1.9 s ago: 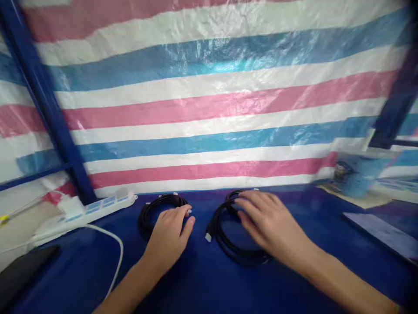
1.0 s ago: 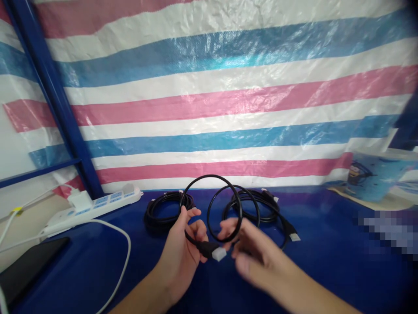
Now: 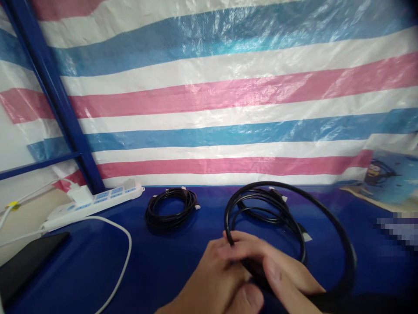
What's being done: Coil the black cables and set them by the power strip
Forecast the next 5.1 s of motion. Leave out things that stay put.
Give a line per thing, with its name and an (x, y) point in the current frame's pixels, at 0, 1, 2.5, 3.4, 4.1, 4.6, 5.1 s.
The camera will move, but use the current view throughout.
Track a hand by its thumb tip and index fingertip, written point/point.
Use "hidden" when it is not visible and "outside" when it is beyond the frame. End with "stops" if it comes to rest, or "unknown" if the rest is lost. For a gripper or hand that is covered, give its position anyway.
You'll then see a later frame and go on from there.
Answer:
black HDMI cable: (284, 240) (272, 239) (254, 258) (239, 249) (237, 248) (246, 264) (244, 256)
left hand: (258, 277)/(271, 281) (238, 242)/(233, 243) (276, 296)/(259, 281) (239, 276)/(246, 275) (242, 259)/(218, 301) (258, 292)/(225, 309) (239, 246)/(223, 274)

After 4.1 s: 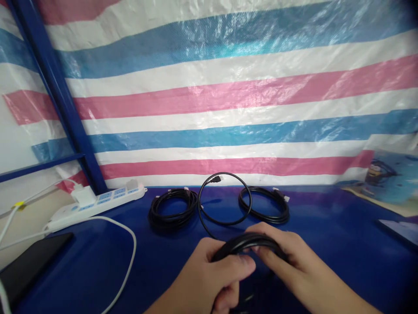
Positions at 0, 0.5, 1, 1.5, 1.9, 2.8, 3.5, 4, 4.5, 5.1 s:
black HDMI cable: (243, 246) (253, 262) (251, 253) (245, 254) (244, 255) (245, 260) (247, 261) (244, 258) (248, 261) (249, 264)
left hand: (250, 256)/(227, 298) (267, 288)/(234, 306) (247, 244)/(231, 272) (238, 240)/(217, 271) (228, 229)/(207, 258) (225, 214)/(227, 249) (246, 245)/(234, 251) (230, 221)/(229, 245) (238, 235)/(238, 284) (253, 258)/(240, 265)
right hand: (250, 245)/(242, 245) (256, 263)/(256, 284) (250, 252)/(250, 264) (255, 243)/(259, 264) (256, 235)/(265, 262) (254, 226)/(251, 245) (244, 239)/(241, 252) (252, 228)/(241, 228) (245, 245)/(237, 248) (247, 250)/(244, 255)

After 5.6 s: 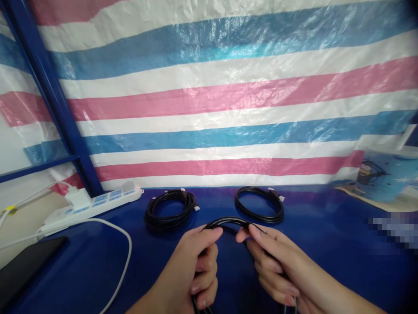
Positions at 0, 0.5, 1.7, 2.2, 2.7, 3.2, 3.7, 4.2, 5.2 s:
black HDMI cable: (238, 262) (239, 263) (238, 264) (236, 259) (242, 257) (240, 254) (224, 234) (232, 238) (235, 253)
left hand: (223, 228)/(210, 252) (230, 231)/(205, 259) (224, 225)/(231, 245) (223, 231)/(196, 255) (220, 228)/(195, 254) (216, 221)/(189, 254) (187, 203)/(173, 235) (198, 213)/(196, 248) (209, 217)/(193, 247)
right hand: (249, 224)/(240, 241) (252, 220)/(238, 242) (257, 214)/(259, 256) (260, 216)/(256, 245) (270, 209)/(271, 253) (267, 209)/(262, 247) (288, 220)/(253, 251) (257, 245)/(249, 242) (247, 234)/(242, 227)

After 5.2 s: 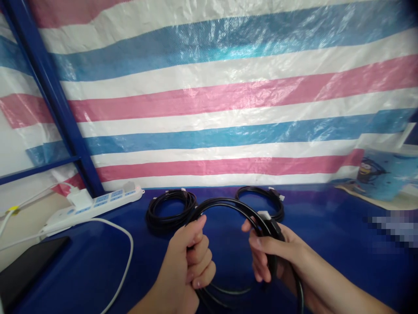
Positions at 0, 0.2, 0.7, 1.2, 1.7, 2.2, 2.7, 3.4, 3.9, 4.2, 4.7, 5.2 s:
black HDMI cable: (235, 251) (236, 254) (243, 260) (250, 261) (251, 253) (240, 267) (236, 276) (248, 293) (222, 299) (180, 200) (172, 197) (169, 205)
left hand: (209, 216)/(193, 245) (214, 218)/(202, 248) (219, 229)/(203, 253) (224, 228)/(218, 238) (227, 234)/(217, 220) (224, 225)/(217, 207) (220, 223)/(245, 256) (240, 244)/(233, 229) (220, 232)/(215, 226) (165, 172)/(168, 176) (163, 190)/(160, 185) (165, 193)/(164, 188)
right hand: (247, 233)/(242, 226) (244, 224)/(246, 236) (250, 219)/(245, 215) (249, 225)/(254, 230) (257, 213)/(262, 221) (243, 243)/(247, 245) (234, 253)/(242, 274) (241, 258)/(249, 276) (208, 258)/(202, 255) (185, 184)/(184, 184) (176, 187)/(180, 184) (177, 199)/(181, 191)

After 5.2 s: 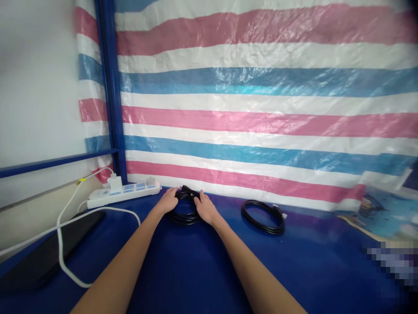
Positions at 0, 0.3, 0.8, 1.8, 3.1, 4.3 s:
black HDMI cable: (263, 217) (263, 217) (263, 217) (263, 217) (250, 236) (264, 221)
left hand: (183, 192)/(181, 188) (180, 189)/(179, 185) (182, 189)/(181, 184) (189, 192)/(186, 192) (220, 231)/(224, 234) (246, 229)/(243, 233)
right hand: (193, 199)/(196, 193) (193, 198)/(195, 192) (190, 200)/(192, 191) (223, 203)/(221, 196) (271, 214)/(265, 216) (259, 271)/(245, 263)

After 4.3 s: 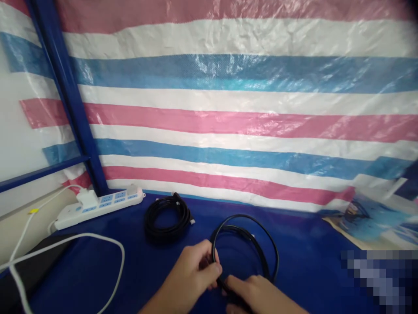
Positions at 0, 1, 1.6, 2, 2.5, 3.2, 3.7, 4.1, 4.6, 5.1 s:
black HDMI cable: (243, 253) (230, 276) (231, 272) (231, 267) (222, 260) (231, 279) (236, 271) (236, 273) (236, 276) (231, 277)
left hand: (221, 266)/(218, 270) (214, 252)/(219, 245) (228, 289)/(229, 241) (226, 278)/(231, 267) (200, 227)/(205, 222) outside/(234, 295) (225, 309)/(234, 272) outside/(237, 291) outside/(240, 267) (223, 278)/(217, 276)
right hand: (234, 308)/(221, 297) (233, 267)/(221, 242) (232, 287)/(216, 264) (238, 284)/(228, 287) (250, 272)/(241, 247) (249, 252)/(239, 245) (255, 235)/(248, 246) (252, 237)/(245, 244) (254, 233)/(248, 240) (234, 261)/(220, 267)

